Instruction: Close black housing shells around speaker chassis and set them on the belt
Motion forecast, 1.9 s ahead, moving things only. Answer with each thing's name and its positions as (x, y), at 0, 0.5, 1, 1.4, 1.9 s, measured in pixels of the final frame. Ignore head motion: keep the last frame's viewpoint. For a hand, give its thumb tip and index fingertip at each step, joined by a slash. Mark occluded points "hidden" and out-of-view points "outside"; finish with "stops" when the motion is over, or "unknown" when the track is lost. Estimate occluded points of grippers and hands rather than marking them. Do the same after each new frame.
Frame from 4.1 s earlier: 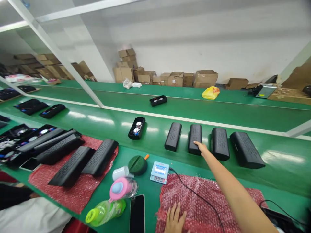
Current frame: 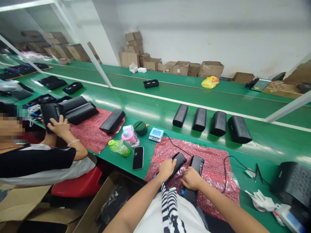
left hand: (176, 159)/(173, 165) (175, 158)/(172, 163) (175, 158)/(172, 163) (144, 156)/(140, 152) (160, 160)/(160, 160)

